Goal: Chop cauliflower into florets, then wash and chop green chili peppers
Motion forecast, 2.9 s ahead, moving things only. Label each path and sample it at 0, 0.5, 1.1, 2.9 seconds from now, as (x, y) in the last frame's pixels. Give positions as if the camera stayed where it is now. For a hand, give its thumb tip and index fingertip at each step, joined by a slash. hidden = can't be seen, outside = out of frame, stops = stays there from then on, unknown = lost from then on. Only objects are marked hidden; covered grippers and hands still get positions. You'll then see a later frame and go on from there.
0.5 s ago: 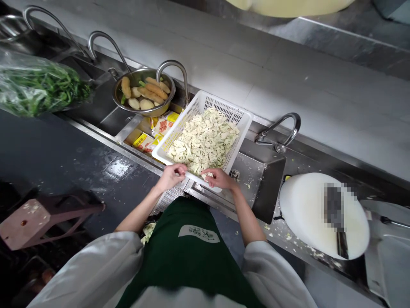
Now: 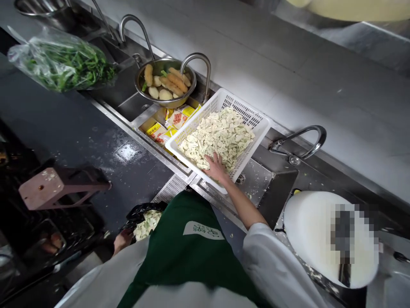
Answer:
right hand: (203, 170)/(204, 156) (220, 150)/(218, 147) (234, 165)/(242, 158) (232, 180)/(240, 172)

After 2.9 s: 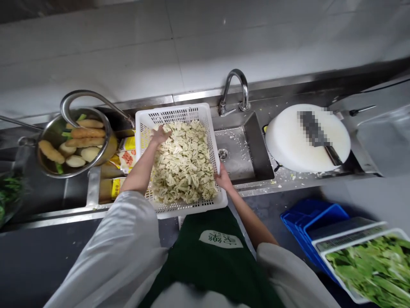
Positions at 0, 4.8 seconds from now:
right hand: (214, 174)/(214, 161) outside

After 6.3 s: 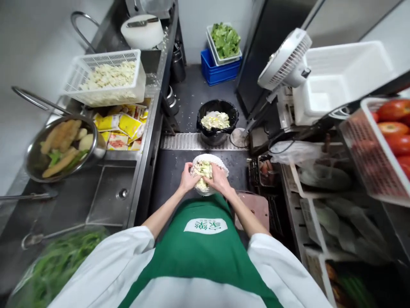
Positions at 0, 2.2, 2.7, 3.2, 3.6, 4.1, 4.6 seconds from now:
whole cauliflower head: (204, 174) (236, 69) (220, 72) (213, 71) (213, 75) (218, 72) (214, 72)
right hand: (204, 177)/(208, 164) (245, 65)/(236, 69) (230, 63)/(229, 66) (219, 63)/(219, 67) (221, 71)/(221, 73) (220, 74)/(221, 73) (226, 69)/(226, 72)

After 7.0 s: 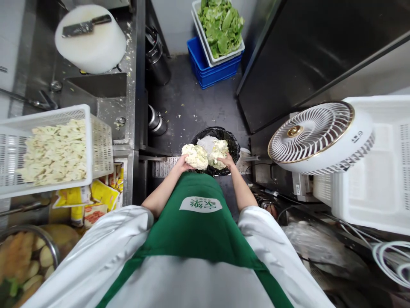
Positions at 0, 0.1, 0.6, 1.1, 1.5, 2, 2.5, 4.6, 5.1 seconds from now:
whole cauliflower head: (195, 157) (194, 156) (202, 152) (197, 151) (202, 155) (204, 158) (186, 139) (192, 146) (151, 100)
left hand: (192, 153)/(195, 154) (192, 153)/(195, 153) (193, 144)/(203, 155) (186, 143)/(189, 140) (193, 147)/(194, 140) (196, 156)/(197, 139) (175, 138)/(180, 128) (190, 153)/(180, 137) (144, 102)/(137, 99)
right hand: (216, 154)/(221, 150) (216, 153)/(221, 149) (213, 144)/(207, 142) (214, 145)/(206, 150) (213, 145)/(212, 139) (212, 139)/(210, 141) (189, 143)/(195, 137) (223, 143)/(222, 148) (153, 92)/(159, 95)

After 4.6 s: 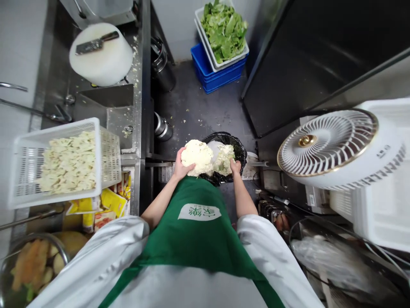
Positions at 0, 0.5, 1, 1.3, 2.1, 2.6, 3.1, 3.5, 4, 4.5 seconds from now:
whole cauliflower head: (197, 157) (157, 111) (114, 92) (100, 69) (76, 38) (80, 30) (84, 34) (81, 34) (84, 38) hidden
cleaver with dark handle: (95, 44) (95, 44) (95, 44) (93, 47) (85, 33) (86, 32) (76, 33) (89, 31) (83, 28) (80, 22)
left hand: (195, 165)/(186, 148) (150, 114)/(144, 110) (104, 94)/(112, 100) (98, 66)/(94, 82) (88, 38)/(70, 40) (82, 28)/(78, 31) (75, 28)/(77, 38) (76, 30)/(75, 39) (82, 34)/(83, 47) unknown
right hand: (229, 152)/(228, 156) (158, 104)/(164, 106) (103, 60)/(112, 67) (109, 46)/(110, 42) (101, 27)/(102, 31) (100, 27)/(107, 32) (92, 19)/(97, 29) (101, 19)/(107, 26) (101, 24)/(108, 31) (95, 22)/(102, 29)

